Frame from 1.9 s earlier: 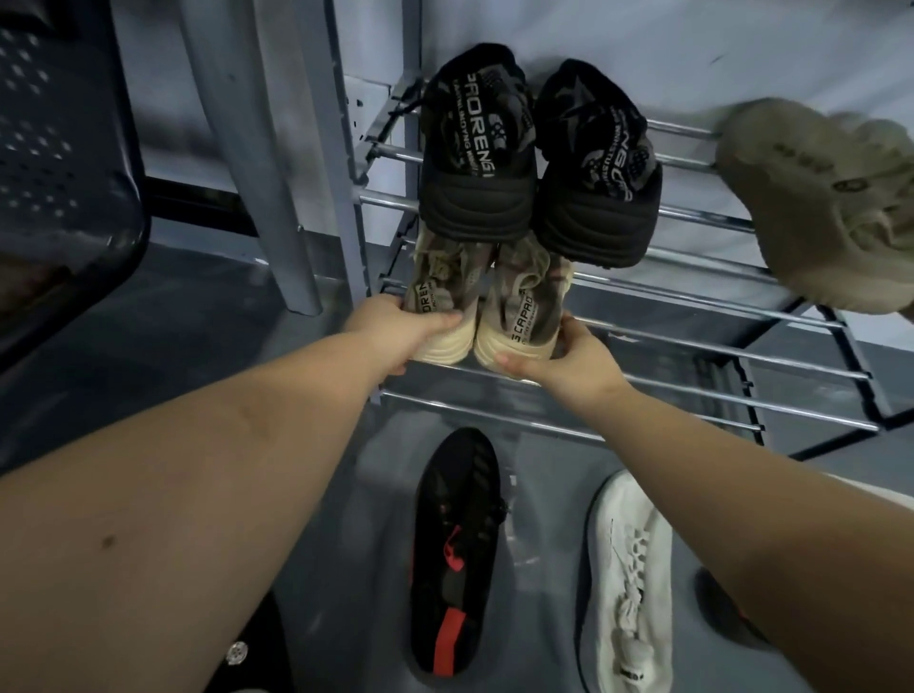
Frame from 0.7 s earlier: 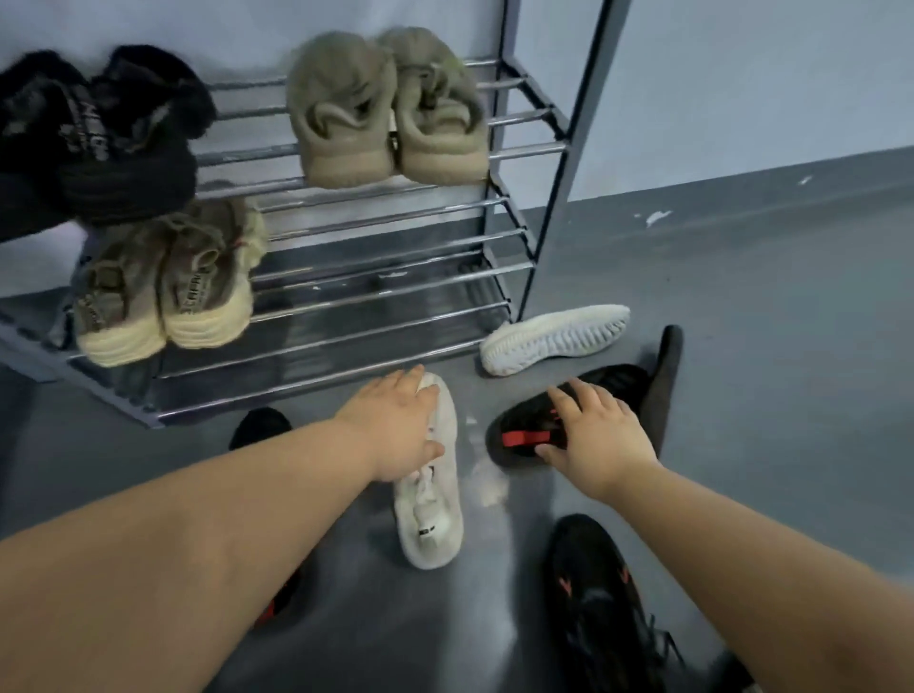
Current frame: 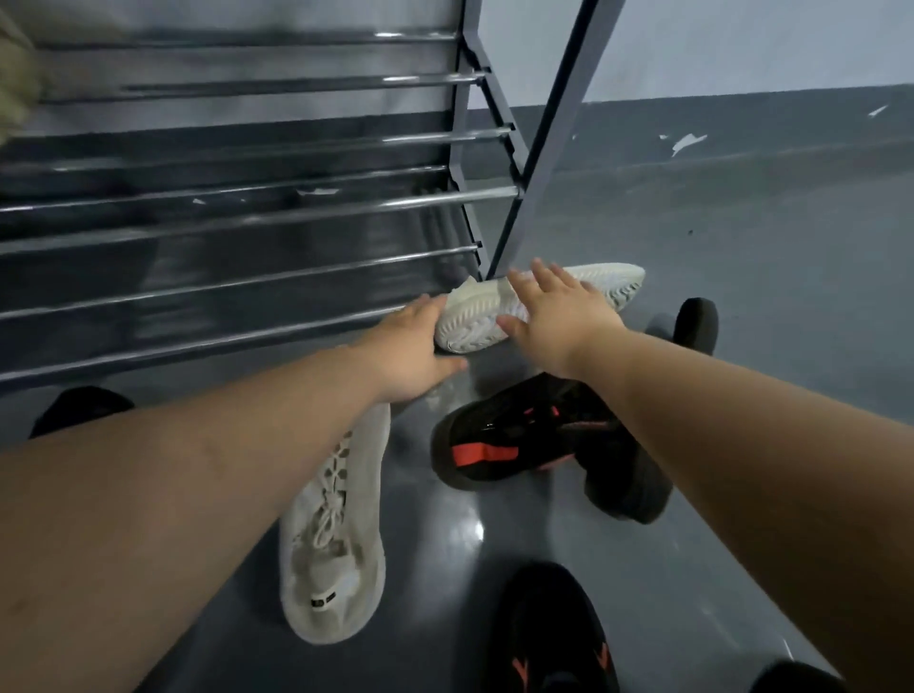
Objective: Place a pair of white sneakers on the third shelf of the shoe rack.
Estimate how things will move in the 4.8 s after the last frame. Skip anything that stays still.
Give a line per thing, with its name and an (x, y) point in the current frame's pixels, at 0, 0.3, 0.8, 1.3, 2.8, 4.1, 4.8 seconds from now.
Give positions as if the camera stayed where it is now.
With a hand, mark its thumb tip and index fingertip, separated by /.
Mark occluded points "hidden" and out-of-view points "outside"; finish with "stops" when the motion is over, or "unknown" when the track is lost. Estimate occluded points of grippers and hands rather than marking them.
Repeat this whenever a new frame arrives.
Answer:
white sneaker: (334, 514) (334, 514) (334, 514) (334, 514) (332, 487) (233, 505) (192, 522)
white sneaker: (521, 304) (529, 330) (553, 349) (553, 355) (199, 512) (292, 493) (283, 506)
left hand: (471, 361)/(447, 285) (475, 355)/(444, 289) (468, 332)/(430, 336) (461, 358)/(463, 348) (180, 576)/(196, 551) (190, 577)/(225, 579) (131, 577)/(177, 591)
right hand: (499, 312)/(510, 264) (526, 316)/(536, 271) (539, 374)/(552, 354) (539, 373)/(584, 349) (293, 570)/(369, 525) (231, 598)/(254, 567) (262, 604)/(330, 577)

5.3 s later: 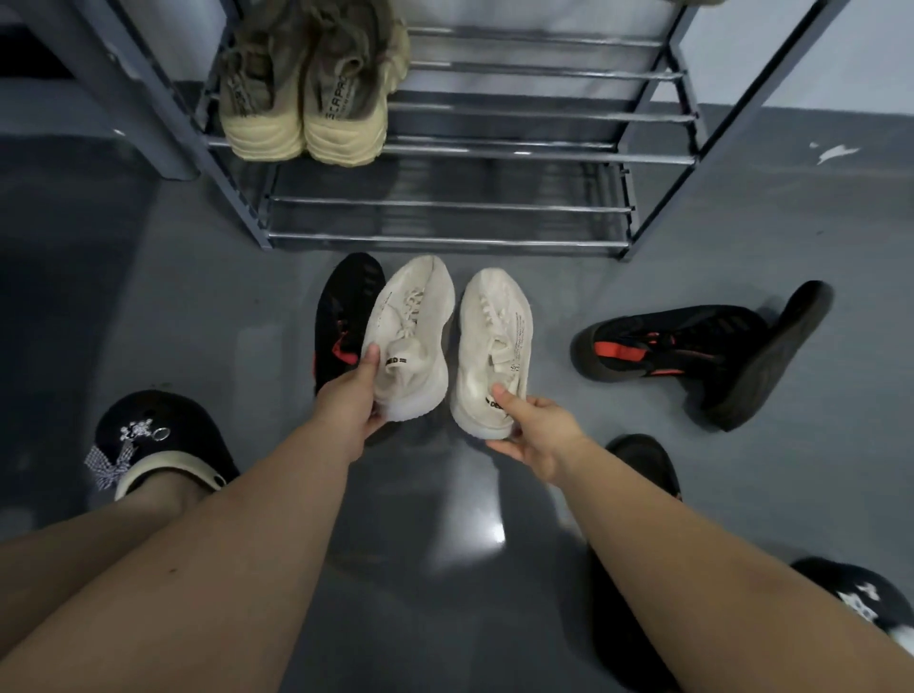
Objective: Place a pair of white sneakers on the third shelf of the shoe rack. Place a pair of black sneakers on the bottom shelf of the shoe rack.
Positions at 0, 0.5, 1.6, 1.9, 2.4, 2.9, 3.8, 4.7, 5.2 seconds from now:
white sneaker: (410, 336) (400, 289) (510, 202) (526, 172) (513, 105) (531, 110) (535, 100) (535, 129) (535, 129)
white sneaker: (493, 350) (509, 327) (699, 210) (698, 163) (625, 97) (617, 112) (621, 102) (621, 143) (621, 143)
left hand: (376, 337)/(390, 360) (361, 304)/(366, 342) (474, 196)/(472, 249) (503, 160)/(491, 203) (497, 79)/(468, 124) (518, 91)/(502, 132) (563, 155)/(498, 107) (537, 522)/(525, 432) (595, 572)/(562, 515)
right hand: (487, 387)/(494, 404) (507, 371)/(517, 390) (714, 264)/(682, 297) (715, 199)/(707, 240) (648, 104)/(653, 148) (631, 122)/(628, 159) (615, 161)/(664, 102) (622, 525)/(648, 439) (655, 565)/(690, 514)

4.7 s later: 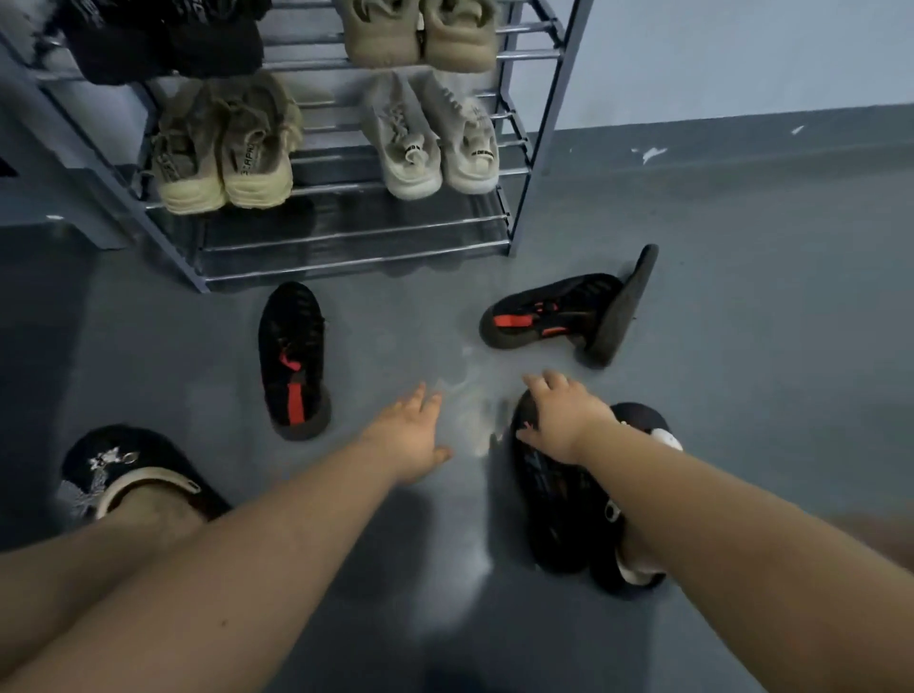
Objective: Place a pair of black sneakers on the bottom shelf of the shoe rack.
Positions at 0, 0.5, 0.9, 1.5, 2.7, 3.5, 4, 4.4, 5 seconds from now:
black sneaker with orange marks: (554, 489) (554, 489) (543, 487) (468, 456) (398, 360) stops
black sneaker with orange marks: (623, 306) (623, 306) (623, 306) (623, 306) (623, 306) (623, 306) (623, 306) (675, 307) (676, 314)
left hand: (454, 443)/(437, 382) (515, 484)/(488, 454) (539, 487)/(527, 506) (441, 447)/(439, 454) (464, 356)/(452, 322) (595, 334)/(590, 298) (610, 351)/(616, 327) (637, 367)/(641, 333) (649, 365)/(632, 341)
right hand: (516, 431)/(527, 369) (561, 470)/(584, 430) (568, 473)/(579, 461) (492, 451)/(493, 449) (476, 351)/(493, 321) (631, 339)/(626, 297) (624, 348)/(629, 322) (653, 364)/(682, 340) (666, 356)/(666, 370)

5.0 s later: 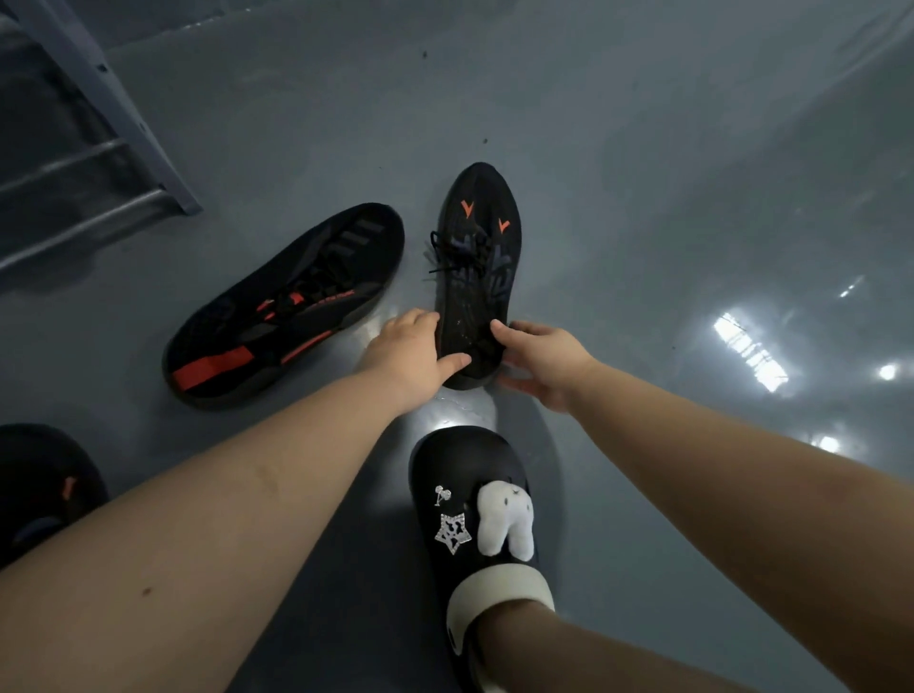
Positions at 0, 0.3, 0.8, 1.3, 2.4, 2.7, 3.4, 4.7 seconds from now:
black sneaker with orange marks: (46, 486) (46, 486) (46, 486) (46, 486) (100, 552) (89, 560) outside outside
black sneaker with orange marks: (477, 272) (475, 277) (380, 276) outside (190, 483) (183, 487) outside outside
left hand: (465, 349)/(437, 306) (464, 358)/(436, 312) (359, 398)/(326, 328) outside outside/(50, 665) outside/(50, 671) outside outside
right hand: (486, 325)/(496, 331) (496, 326)/(493, 332) (384, 351)/(374, 337) outside (222, 594)/(228, 520) (212, 598)/(220, 524) outside outside

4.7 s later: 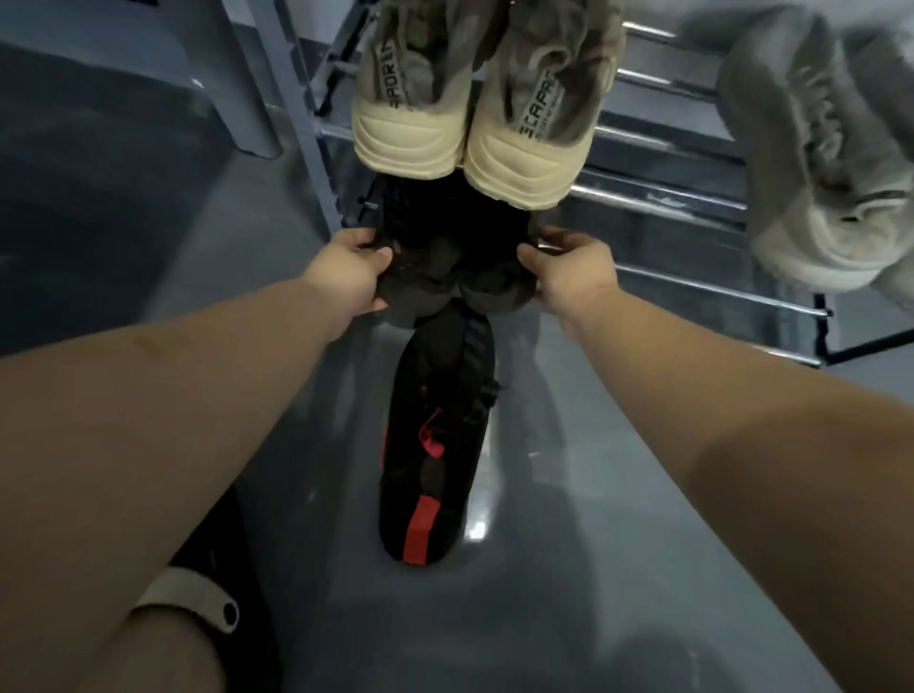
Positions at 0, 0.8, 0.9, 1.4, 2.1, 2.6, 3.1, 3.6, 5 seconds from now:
black sneaker with orange marks: (421, 250) (414, 233) stops
black sneaker with red heel stripe: (436, 433) (436, 433) (436, 433) (504, 462) (588, 434) (588, 434) (574, 462) (574, 467) (676, 315)
black sneaker with red heel stripe: (884, 529) (884, 529) (884, 529) (884, 529) (879, 518) (854, 521) (669, 479) (692, 497) (789, 336)
left hand: (386, 246)/(376, 233) (418, 286)/(371, 236) (418, 312)/(369, 275) (480, 444)/(475, 433) (783, 503)/(753, 450) (787, 507)/(753, 474) (587, 438)/(552, 409) (578, 528)/(543, 508) (683, 329)/(658, 312)
right hand: (515, 247)/(532, 238) (478, 308)/(527, 246) (485, 317)/(542, 259) (517, 480)/(510, 464) (853, 506)/outside (857, 513)/(860, 530) (689, 500)/(711, 458) (672, 537)/(665, 526) (787, 360)/(799, 326)

